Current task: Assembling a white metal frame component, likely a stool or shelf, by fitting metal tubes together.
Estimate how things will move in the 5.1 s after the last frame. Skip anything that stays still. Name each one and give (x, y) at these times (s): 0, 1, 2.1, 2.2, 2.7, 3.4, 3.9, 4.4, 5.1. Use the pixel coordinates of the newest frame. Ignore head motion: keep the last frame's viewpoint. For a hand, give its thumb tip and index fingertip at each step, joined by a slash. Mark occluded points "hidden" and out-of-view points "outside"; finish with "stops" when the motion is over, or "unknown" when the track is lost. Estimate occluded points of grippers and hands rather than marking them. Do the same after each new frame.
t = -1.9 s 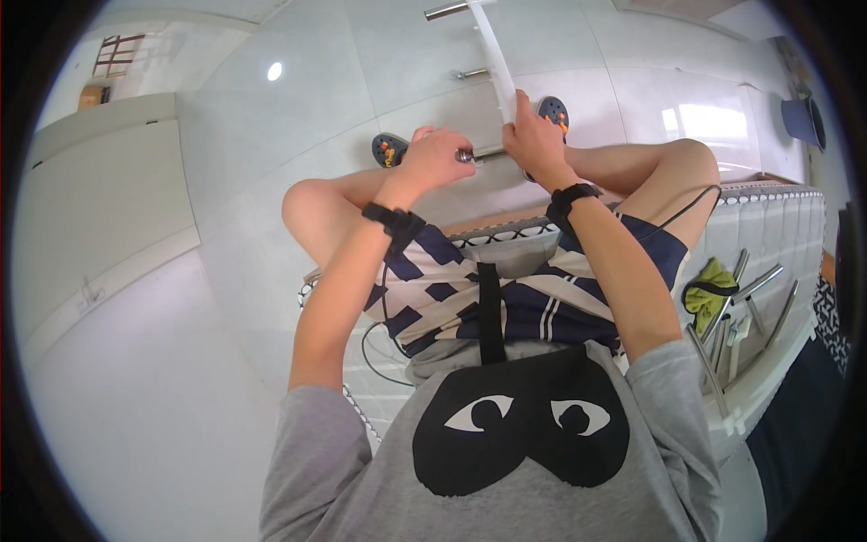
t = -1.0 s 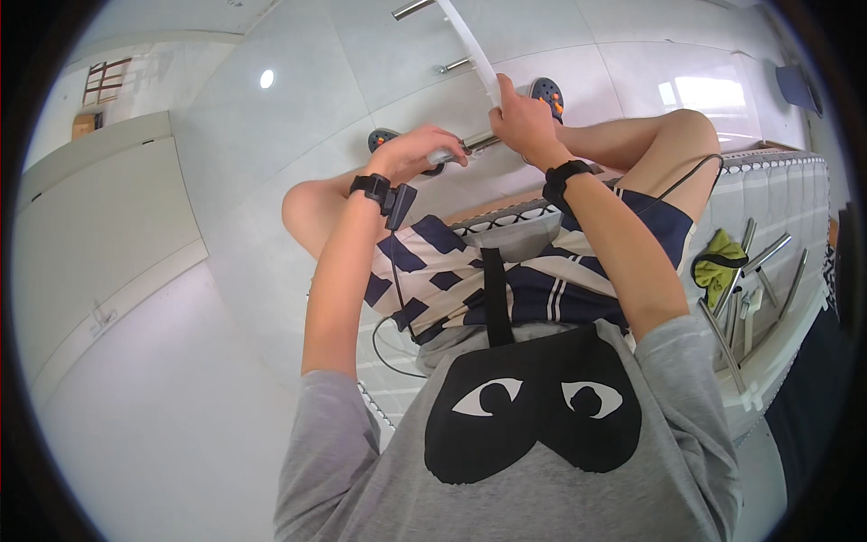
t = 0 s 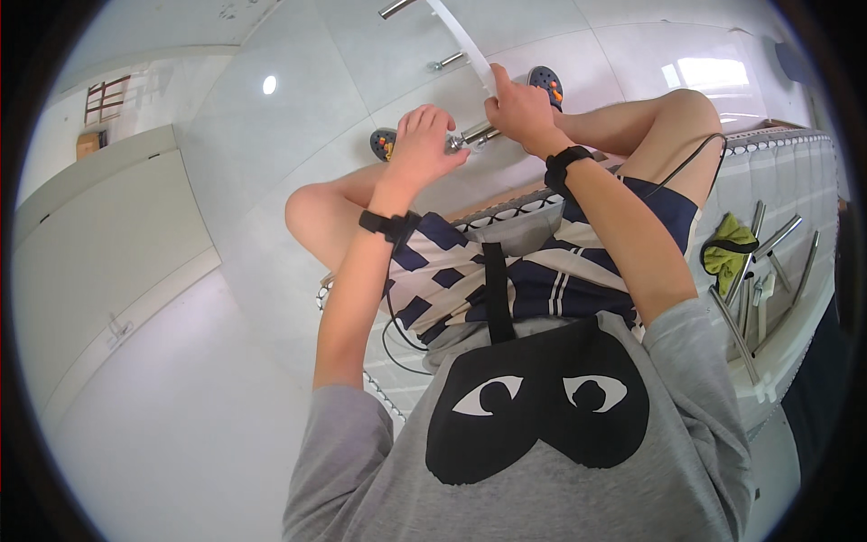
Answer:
white and chrome caster wheel: (451, 142) (442, 160) (443, 147) (441, 148) (438, 163) (454, 148) stops

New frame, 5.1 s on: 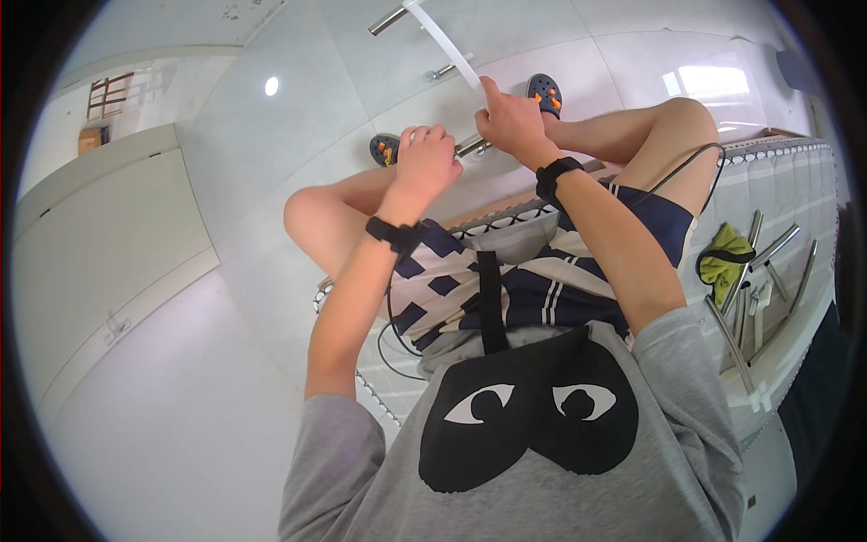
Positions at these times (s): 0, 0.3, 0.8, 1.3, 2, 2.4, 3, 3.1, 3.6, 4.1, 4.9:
white shelf panel with metal legs: (450, 51) (455, 49) (454, 48) (466, 59) (469, 57) (474, 56) (478, 58) (480, 57) (472, 59) stops
white and chrome caster wheel: (452, 153) (451, 153) (452, 153) (454, 169) (469, 159) (477, 141) (477, 143) (477, 142) (471, 162) (475, 143) (477, 139)
left hand: (455, 162)/(445, 148) (456, 156)/(444, 141) (461, 158)/(448, 147) (468, 153)/(465, 155) (478, 152)/(477, 158) (485, 148)/(478, 143) (484, 148)/(476, 141) (485, 146)/(475, 142) (483, 149)/(485, 154) (483, 146)/(478, 141) (481, 146)/(477, 143)
right hand: (487, 110)/(487, 81) (490, 108)/(489, 79) (489, 108)/(490, 79) (499, 108)/(502, 78) (506, 102)/(512, 69) stops

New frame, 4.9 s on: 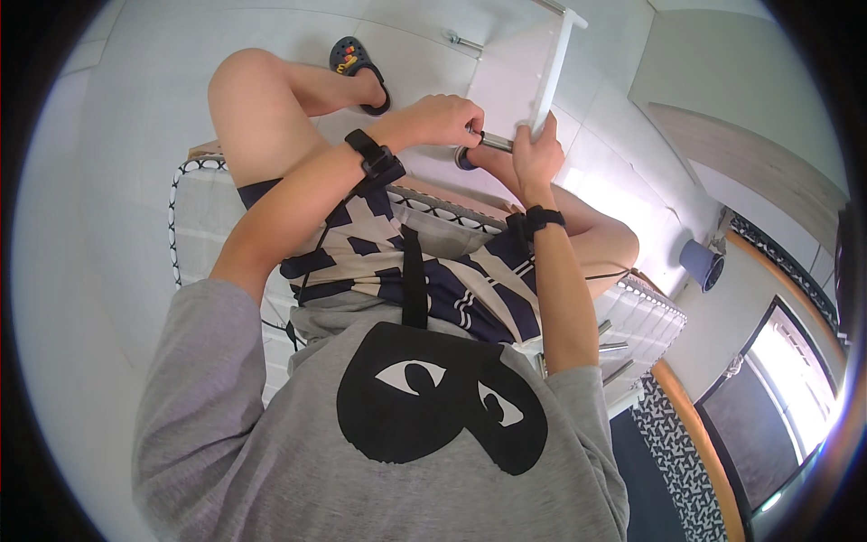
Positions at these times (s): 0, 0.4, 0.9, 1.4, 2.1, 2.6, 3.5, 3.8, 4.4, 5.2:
white and chrome caster wheel: (473, 130) (470, 130) (464, 133) (458, 128) (436, 127) (445, 120) (438, 138) (436, 137) (523, 161) (579, 376)
left hand: (473, 139)/(468, 132) (469, 140)/(467, 130) (465, 139)/(460, 137) (463, 133)/(460, 123) (454, 134)/(447, 131) (458, 133)/(451, 129) (458, 127)/(449, 134) (462, 126)/(450, 140) (534, 129)/(541, 139) (499, 121)/(510, 105)

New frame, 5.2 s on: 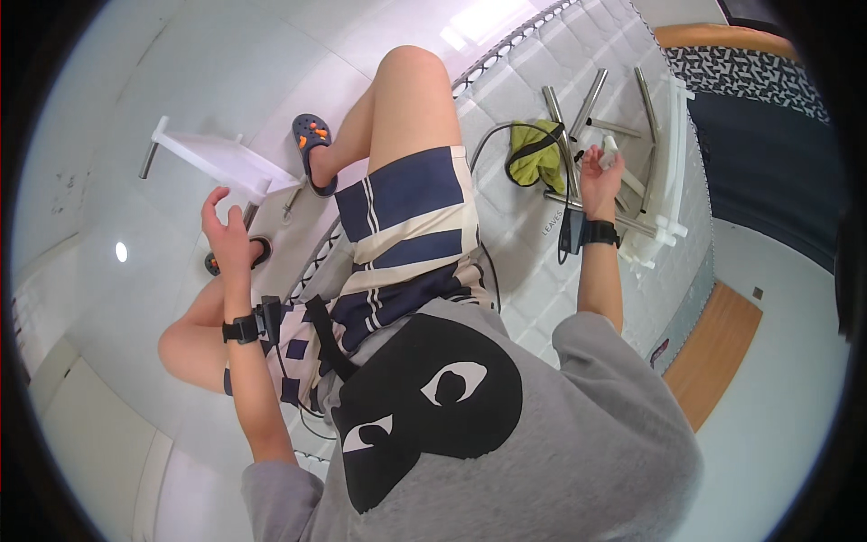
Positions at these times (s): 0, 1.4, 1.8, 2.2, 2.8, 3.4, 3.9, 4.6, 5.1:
white shelf panel with metal legs: (228, 163) (183, 200) (185, 195) (197, 163) (218, 185) (201, 187) (187, 179) (197, 172) (200, 174)
white and chrome caster wheel: (286, 215) (248, 162) hidden hidden hidden (260, 200) (262, 188) (266, 171) (266, 173)
left hand: (239, 207)/(230, 191) (156, 234)/(165, 246) (162, 303)/(177, 317) (184, 297)/(182, 297) (261, 243)/(239, 226) (267, 224)/(256, 218) (245, 217)/(232, 211) (262, 202)/(248, 204) (266, 203)/(247, 206)
right hand: (610, 149)/(597, 145) (298, 193)/(300, 186) (302, 105)/(318, 72) (260, 76)/(280, 77) (279, 224)/(277, 217) (277, 194)/(257, 181) (266, 197)/(263, 182) (274, 188)/(275, 175) (268, 186)/(279, 177)

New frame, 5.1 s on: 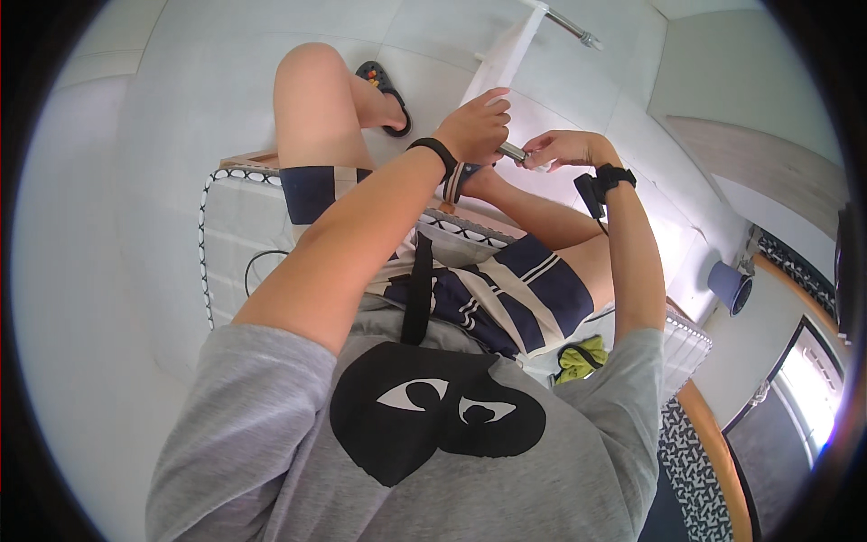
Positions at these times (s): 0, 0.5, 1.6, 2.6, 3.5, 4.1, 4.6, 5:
right hand: (526, 165)/(523, 164) (528, 168)/(526, 163) (527, 149)/(529, 150) (534, 143)/(529, 155) (533, 146)/(531, 148) (532, 149)/(528, 151) (529, 160)/(538, 131) (528, 142)/(513, 163)

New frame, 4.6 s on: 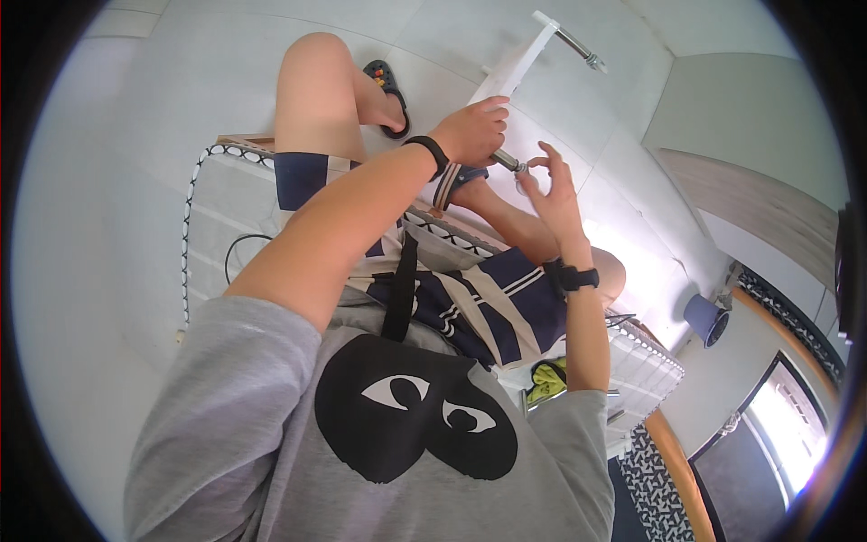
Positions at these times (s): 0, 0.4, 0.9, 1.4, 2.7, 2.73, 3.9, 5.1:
right hand: (523, 173)/(535, 146) (523, 156)/(506, 176) (515, 174)/(524, 164) (523, 159)/(514, 171) (527, 161)/(513, 175) (527, 161)/(513, 174) (526, 159)/(509, 170) (524, 159)/(512, 177)

